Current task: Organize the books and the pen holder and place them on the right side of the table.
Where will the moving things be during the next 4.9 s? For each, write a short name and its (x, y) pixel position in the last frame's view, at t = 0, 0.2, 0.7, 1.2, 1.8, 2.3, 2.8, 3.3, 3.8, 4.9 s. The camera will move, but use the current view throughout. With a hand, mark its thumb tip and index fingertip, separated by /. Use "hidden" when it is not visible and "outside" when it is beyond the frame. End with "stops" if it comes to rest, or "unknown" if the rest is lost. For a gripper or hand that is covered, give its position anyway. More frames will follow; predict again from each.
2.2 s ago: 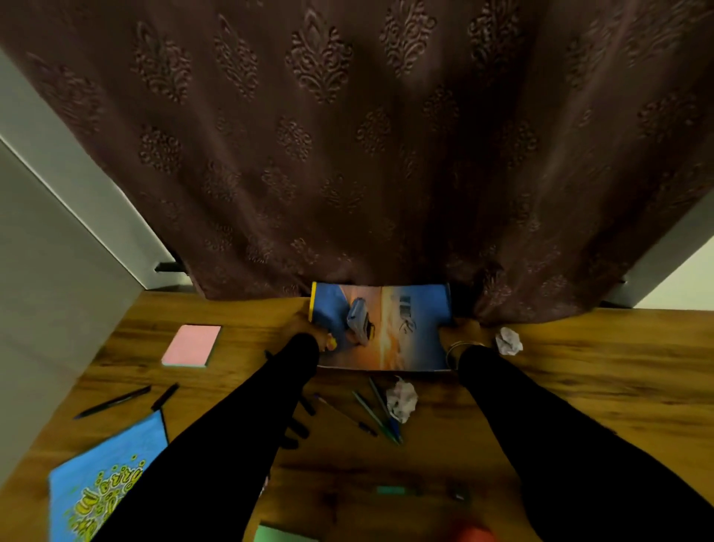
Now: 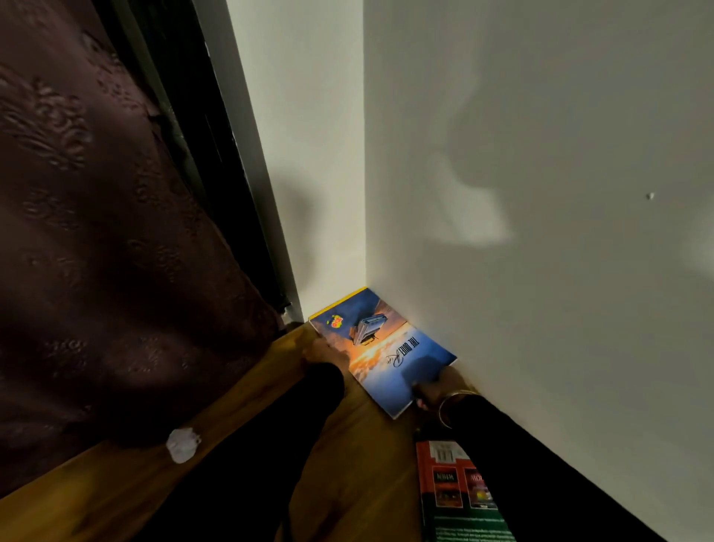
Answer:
book with blue and orange sunset cover: (382, 349) (377, 358) (353, 392) stops
green and red book: (460, 492) (460, 492) outside (420, 415) (377, 351) (369, 340) (327, 347) stops
light blue notebook with yellow lettering: outside outside outside outside outside outside outside outside outside (239, 475)
left hand: (348, 356)/(330, 350) (370, 372)/(354, 365) (452, 471)/(443, 466) (404, 429)/(401, 425) (351, 363)/(351, 364) (346, 366)/(333, 356) outside unknown
right hand: (412, 386)/(420, 387) (456, 389)/(469, 389) (482, 473)/(523, 459) (425, 335)/(429, 335) (411, 387)/(389, 367) (381, 367)/(371, 351) outside/(51, 514) outside outside (201, 443)/(204, 431)

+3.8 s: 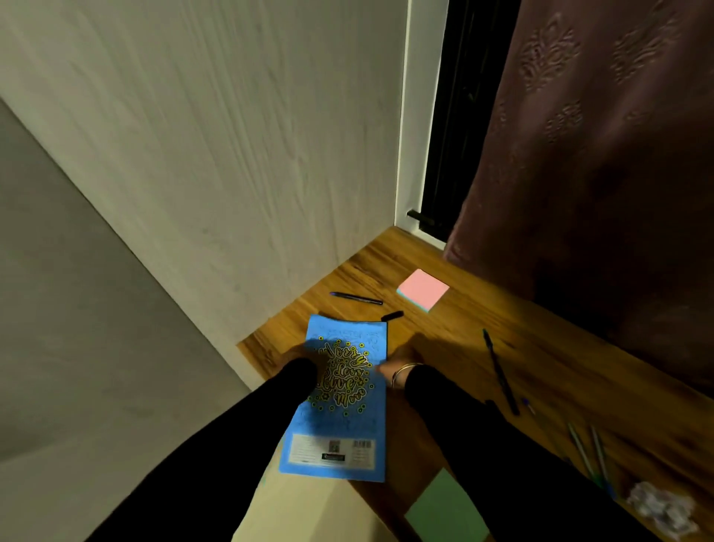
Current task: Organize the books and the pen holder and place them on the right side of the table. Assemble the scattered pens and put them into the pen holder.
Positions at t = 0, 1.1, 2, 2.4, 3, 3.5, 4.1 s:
light blue notebook with yellow lettering: (338, 397) outside outside outside outside stops
left hand: (333, 360)/(305, 358) outside outside unknown
right hand: (370, 367)/(383, 368) outside outside outside outside outside outside

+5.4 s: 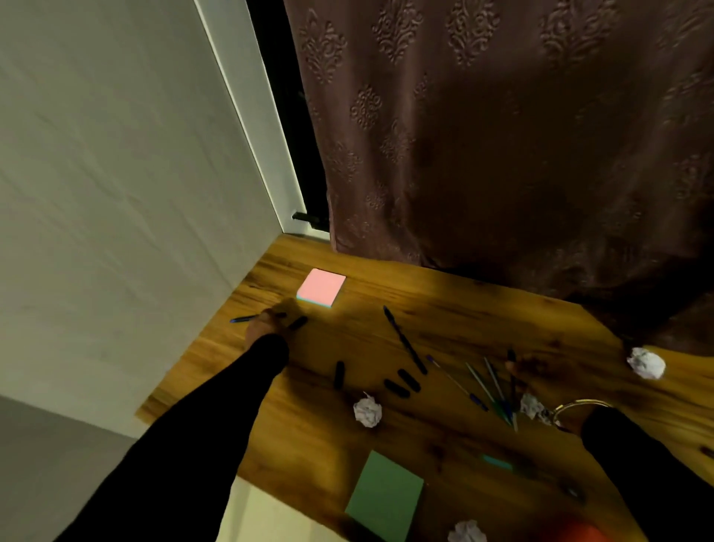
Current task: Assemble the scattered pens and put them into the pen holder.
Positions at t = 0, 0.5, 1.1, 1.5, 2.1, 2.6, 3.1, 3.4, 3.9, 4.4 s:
pen refill with dark grip tip: hidden (556, 374) outside outside outside (672, 359) (650, 347) (647, 345) (648, 359) (638, 363)
black pen barrel: hidden outside outside outside (603, 387) (580, 390) (577, 383) (575, 382) (576, 390) (572, 392)

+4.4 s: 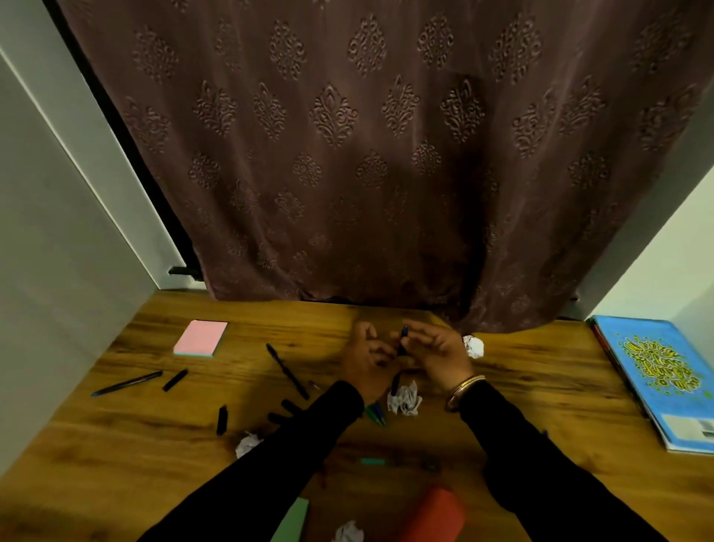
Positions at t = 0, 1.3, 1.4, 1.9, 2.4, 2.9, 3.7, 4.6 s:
pen refill with dark grip tip: (403, 341) (369, 327) (368, 330) (372, 352) (350, 354) (354, 353) (373, 368) hidden
black pen barrel: (396, 378) (369, 364) (369, 367) (373, 395) (357, 387) (365, 381) (393, 384) (527, 441)
black pen cap: (278, 419) hidden hidden hidden (300, 374) (325, 335) (359, 355) hidden
left hand: (410, 362)/(381, 341) (380, 344)/(368, 339) (378, 350)/(368, 345) (293, 429)/(273, 387) (306, 375)/(311, 373) (325, 337)/(336, 332) (374, 372)/(383, 361) (461, 424)/(463, 394)
right hand: (403, 344)/(405, 325) (374, 361)/(369, 349) (373, 376)/(369, 355) (373, 393)/(371, 375) (353, 396)/(351, 380) (367, 391)/(358, 377) (383, 383)/(382, 389) (575, 407)/(578, 400)

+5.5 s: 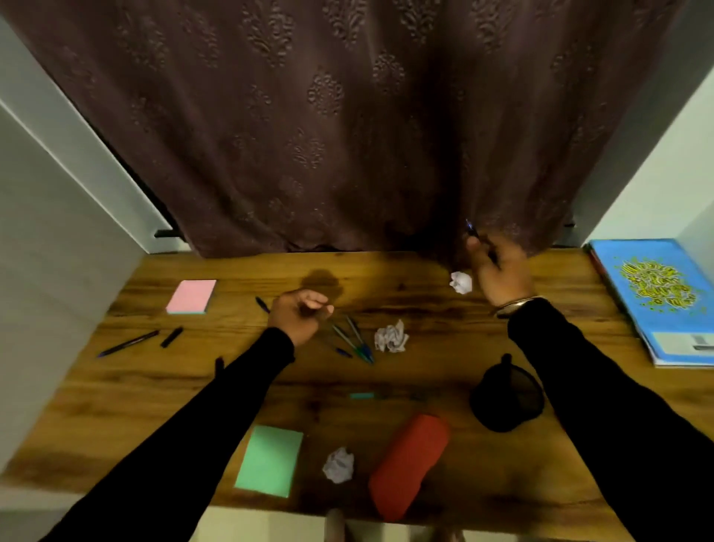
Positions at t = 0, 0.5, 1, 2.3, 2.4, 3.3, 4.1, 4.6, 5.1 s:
black pen cap: (279, 355) (279, 355) (293, 342) (477, 307) (514, 316) (529, 368) stops
dark ballpoint pen: (480, 238) (370, 325) (338, 338) (478, 322) (513, 332) (520, 381) stops
slim pen with blue end: (338, 349) (338, 349) (338, 349) (338, 349) (338, 349) hidden (294, 319) (394, 325) (500, 317)
bunch of green and blue pens: (355, 341) (355, 341) (355, 341) (355, 341) (355, 341) hidden hidden (355, 348) (350, 302)
left hand: (328, 311)/(323, 309) (266, 354)/(250, 362) (292, 334)/(291, 338) (463, 318)/(468, 293) (479, 320)/(482, 298) (253, 347)/(252, 345) (177, 335)/(174, 346) (350, 341)/(373, 315) (353, 295)/(351, 293)
right hand: (471, 238)/(465, 241) (349, 322)/(347, 331) (328, 339)/(322, 345) (460, 316)/(453, 315) (496, 321)/(488, 333) (312, 344)/(311, 326) (288, 315)/(289, 311) (383, 317)/(385, 329) (479, 302)/(490, 340)

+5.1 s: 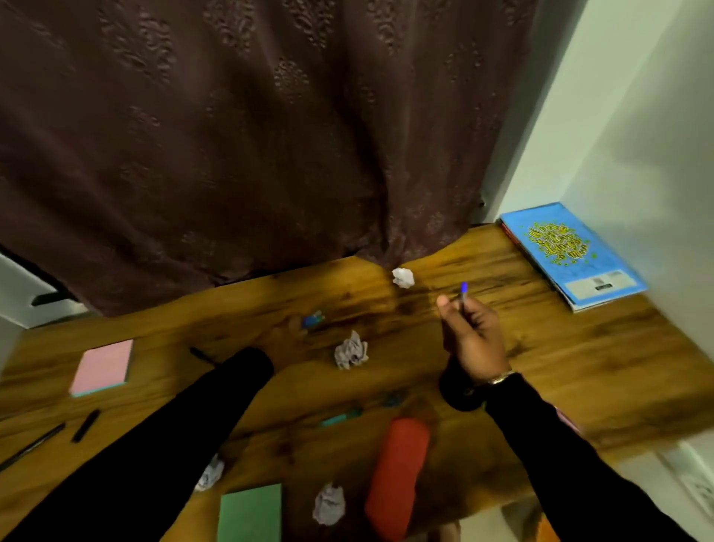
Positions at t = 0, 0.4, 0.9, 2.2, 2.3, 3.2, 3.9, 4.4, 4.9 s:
slim pen with blue end: (463, 307) (523, 337) hidden hidden hidden hidden hidden hidden hidden
bunch of green and blue pens: (307, 324) (445, 306) (471, 338) hidden hidden (478, 366) stops
black pen with blue tip: (205, 358) (205, 358) (205, 358) (211, 362) (212, 367) (268, 316) (327, 304) stops
left hand: (308, 316)/(305, 314) (452, 297)/(454, 313) (486, 335)/(487, 341) (139, 426)/(137, 431) (150, 403)/(148, 411) (257, 311)/(263, 312) (314, 298)/(324, 296) (308, 295)/(317, 288) (315, 292)/(324, 287)
right hand: (440, 297)/(457, 331) (505, 296)/(499, 338) (593, 273)/(576, 307) (225, 378)/(231, 360) (229, 378)/(232, 360) (290, 322)/(287, 335) (338, 317)/(334, 330) (331, 311)/(333, 320) (342, 302)/(338, 323)

